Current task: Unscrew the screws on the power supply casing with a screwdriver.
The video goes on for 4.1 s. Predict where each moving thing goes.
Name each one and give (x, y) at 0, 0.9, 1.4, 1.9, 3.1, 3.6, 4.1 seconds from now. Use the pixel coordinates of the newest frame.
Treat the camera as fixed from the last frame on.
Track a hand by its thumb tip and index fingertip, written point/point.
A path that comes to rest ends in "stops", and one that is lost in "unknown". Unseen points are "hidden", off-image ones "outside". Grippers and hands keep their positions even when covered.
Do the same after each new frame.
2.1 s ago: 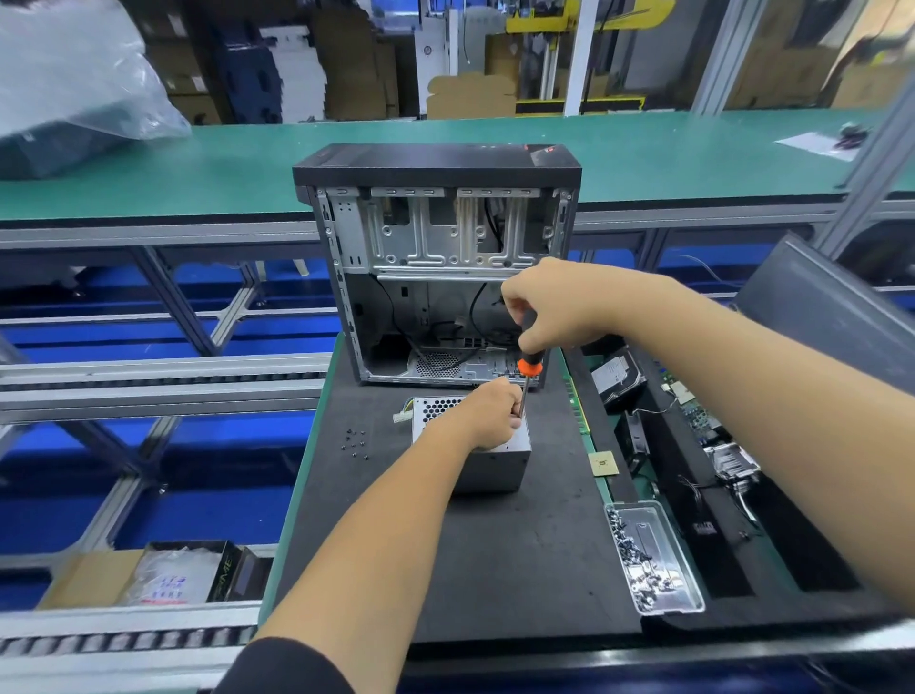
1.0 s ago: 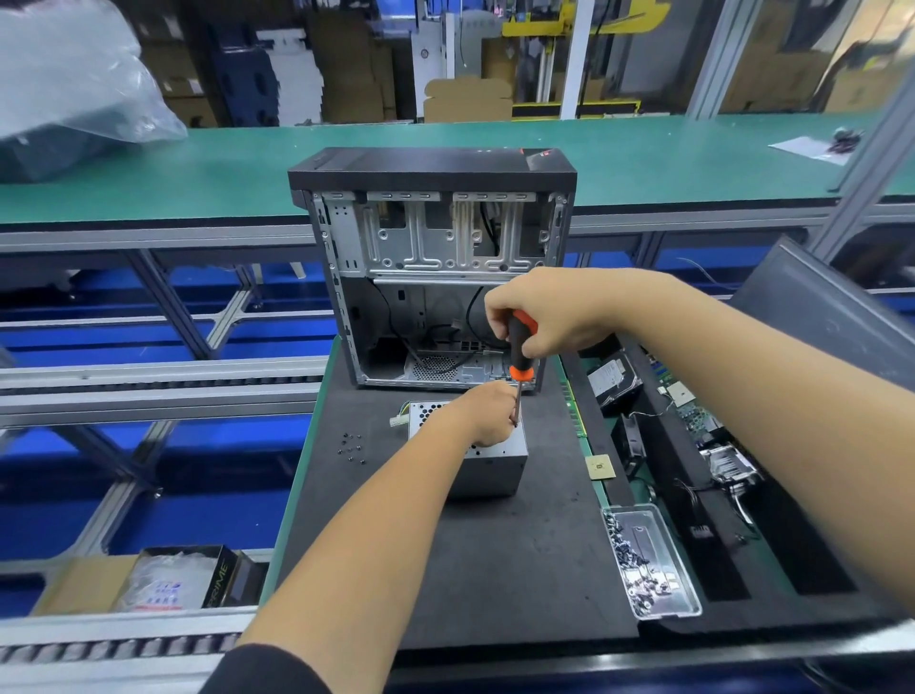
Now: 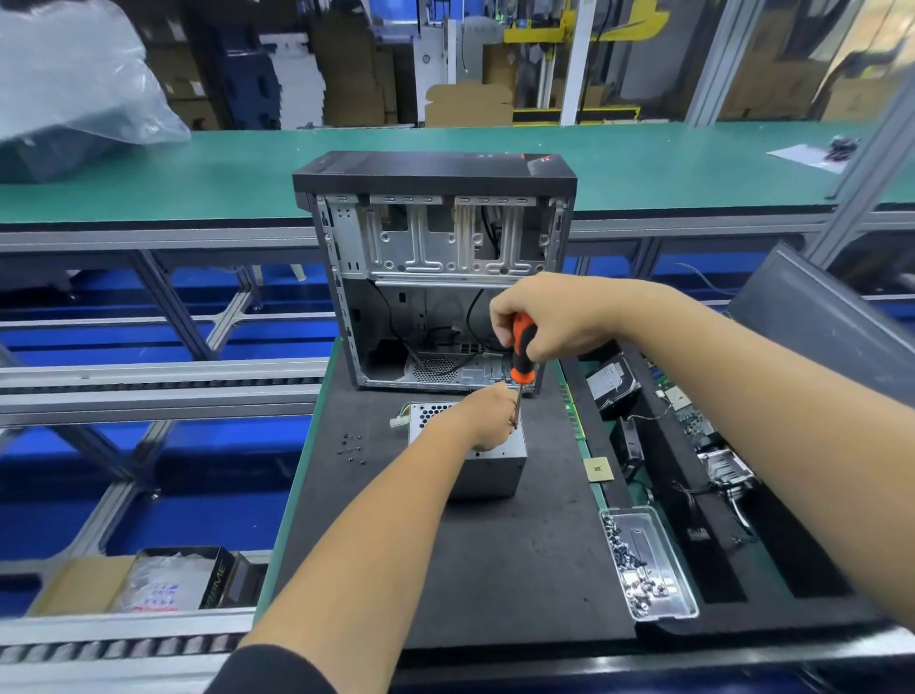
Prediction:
orange and black screwdriver: (522, 372) (525, 371) (531, 375) (534, 374) (534, 378) (536, 380) (433, 359)
small dark screw: hidden hidden hidden hidden hidden (517, 434) (386, 388)
left hand: (498, 415)/(508, 417) (508, 421)/(509, 420) (507, 418)/(507, 417) (503, 422)/(509, 426) (506, 438)/(510, 428) (504, 436)/(508, 437) (386, 401)/(388, 401)
right hand: (529, 349)/(511, 341) (515, 349)/(516, 334) (515, 350)/(527, 341) (543, 339)/(525, 343) (534, 347)/(522, 345) (546, 360)/(542, 350) (438, 349)/(471, 348)

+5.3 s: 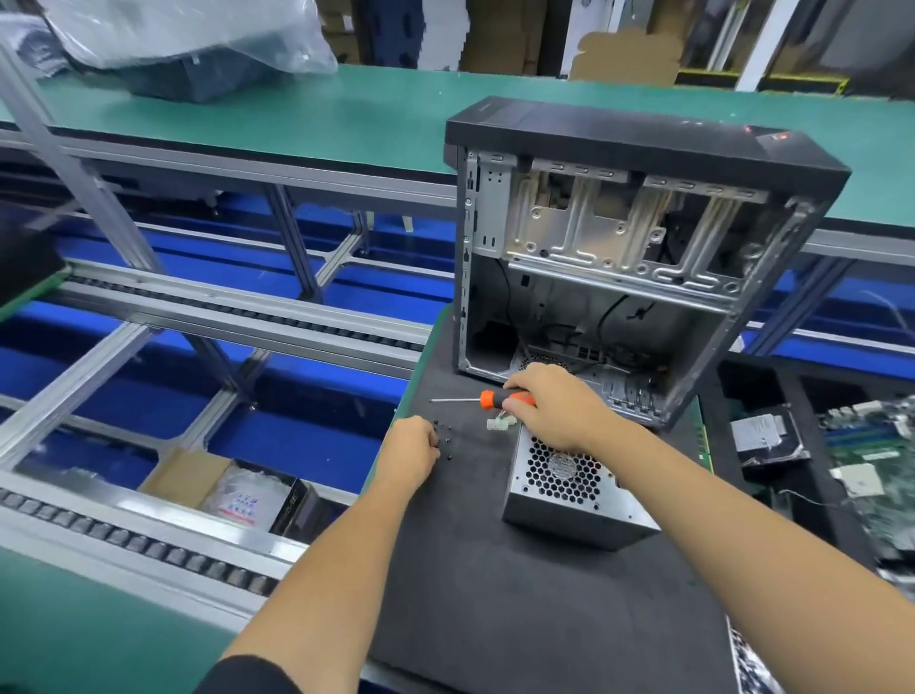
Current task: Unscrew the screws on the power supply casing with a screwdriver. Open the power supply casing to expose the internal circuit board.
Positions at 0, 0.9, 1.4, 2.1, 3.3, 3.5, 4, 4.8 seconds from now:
orange and black screwdriver: (488, 399) (602, 374) (662, 474) (650, 464) (662, 523) (646, 536) (637, 574) (637, 574)
power supply unit: (579, 489) (578, 485) (582, 493) (579, 515) (565, 554) (565, 563) (553, 564) (553, 564)
left hand: (429, 449)/(432, 448) (525, 415)/(533, 442) (568, 456)/(565, 484) (538, 456)/(543, 480) (526, 480)/(511, 489) (524, 477)/(509, 488) (531, 482)/(537, 502) (523, 478)/(523, 498)
right hand: (505, 394)/(508, 402) (612, 398)/(625, 397) (653, 472)/(637, 481) (620, 491)/(620, 508) (649, 530)/(668, 540) (642, 545)/(664, 537) (614, 509)/(613, 531) (587, 511)/(606, 527)

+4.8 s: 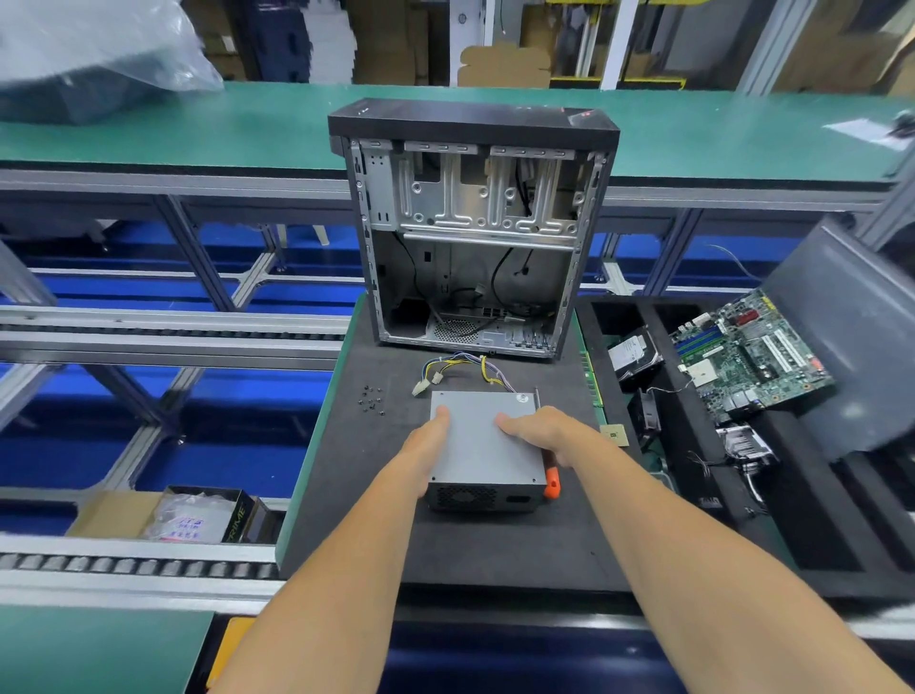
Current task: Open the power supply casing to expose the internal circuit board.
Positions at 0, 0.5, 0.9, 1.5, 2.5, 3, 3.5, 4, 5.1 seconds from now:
left hand: (441, 405)/(447, 428) (433, 405)/(443, 427) (431, 398)/(437, 425) (425, 398)/(424, 425) (433, 394)/(425, 423) (461, 397)/(442, 426) (459, 396)/(440, 425) (453, 394)/(438, 420) (451, 386)/(431, 416)
right hand: (493, 418)/(512, 432) (486, 414)/(496, 432) (482, 400)/(488, 426) (475, 403)/(492, 425) (477, 402)/(488, 425) (479, 403)/(494, 427) (475, 385)/(486, 419) (474, 385)/(485, 419) (482, 382)/(484, 417)

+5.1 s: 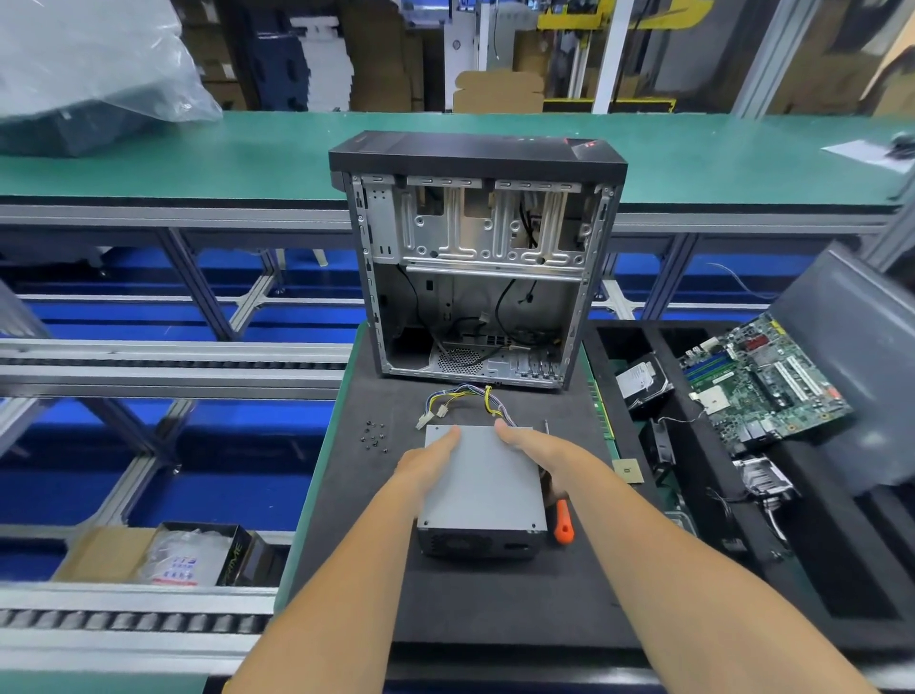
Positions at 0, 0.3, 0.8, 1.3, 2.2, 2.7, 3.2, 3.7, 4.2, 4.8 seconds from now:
grey metal power supply cover: (482, 478) (483, 477) (482, 476) (492, 473) (490, 464) (480, 423) (356, 419) (335, 497) (348, 498) (350, 502)
left hand: (458, 426)/(438, 455) (457, 422)/(436, 453) (457, 425)/(440, 453) (461, 421)/(451, 453) (462, 414)/(460, 440) (442, 368)/(446, 400) (232, 354)/(306, 361) (287, 419)/(300, 438) (315, 470)/(303, 427) (303, 453)/(306, 429)
right hand: (491, 421)/(493, 456) (493, 417)/(494, 449) (494, 416)/(494, 453) (494, 414)/(500, 454) (497, 400)/(506, 438) (488, 352)/(491, 395) (379, 385)/(417, 387) (385, 478)/(374, 474) (393, 487)/(394, 500) (393, 482)/(384, 490)

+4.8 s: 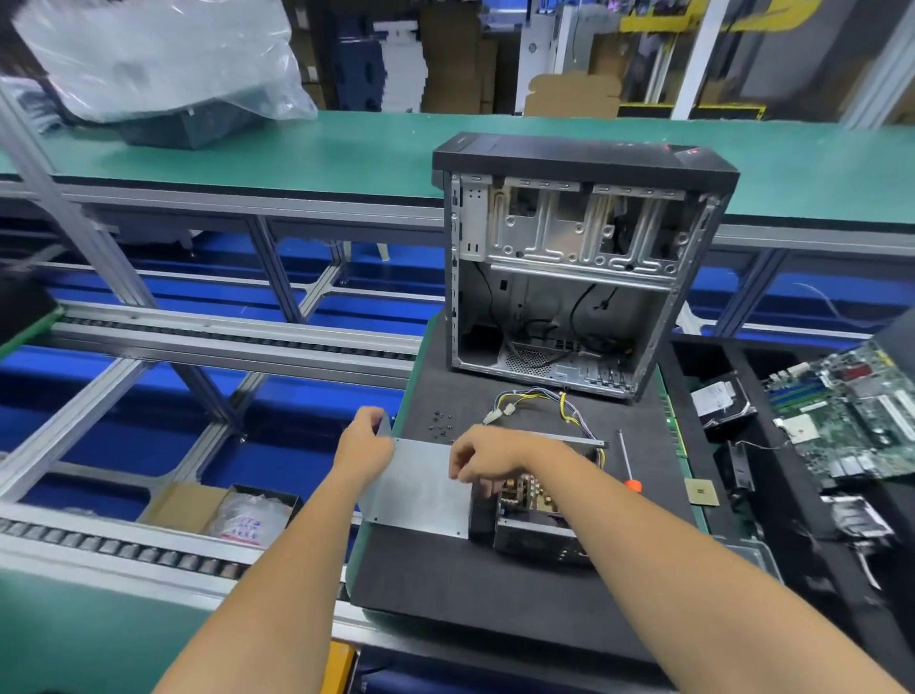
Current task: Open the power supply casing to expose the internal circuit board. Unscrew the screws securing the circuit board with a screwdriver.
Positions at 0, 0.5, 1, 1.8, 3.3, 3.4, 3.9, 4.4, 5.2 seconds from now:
orange and black screwdriver: (632, 485) (632, 485) (641, 489) (660, 387) (563, 418) stops
power supply unit: (549, 498) (564, 499) (563, 495) (608, 500) (600, 504) stops
left hand: (383, 433)/(386, 411) (531, 423)/(539, 416) (533, 435)/(538, 443) (597, 441)/(579, 450) (531, 447)/(534, 452) (529, 451)/(532, 455) (530, 464)/(539, 471) (537, 458)/(540, 461) (536, 459)/(540, 459)
right hand: (467, 471)/(458, 477) (625, 417)/(628, 424) (637, 512)/(650, 519) (661, 396)/(670, 402) (570, 406)/(574, 403) (573, 404)/(575, 401) (570, 405)/(571, 403) (561, 405)/(563, 402) (551, 399)/(563, 398)

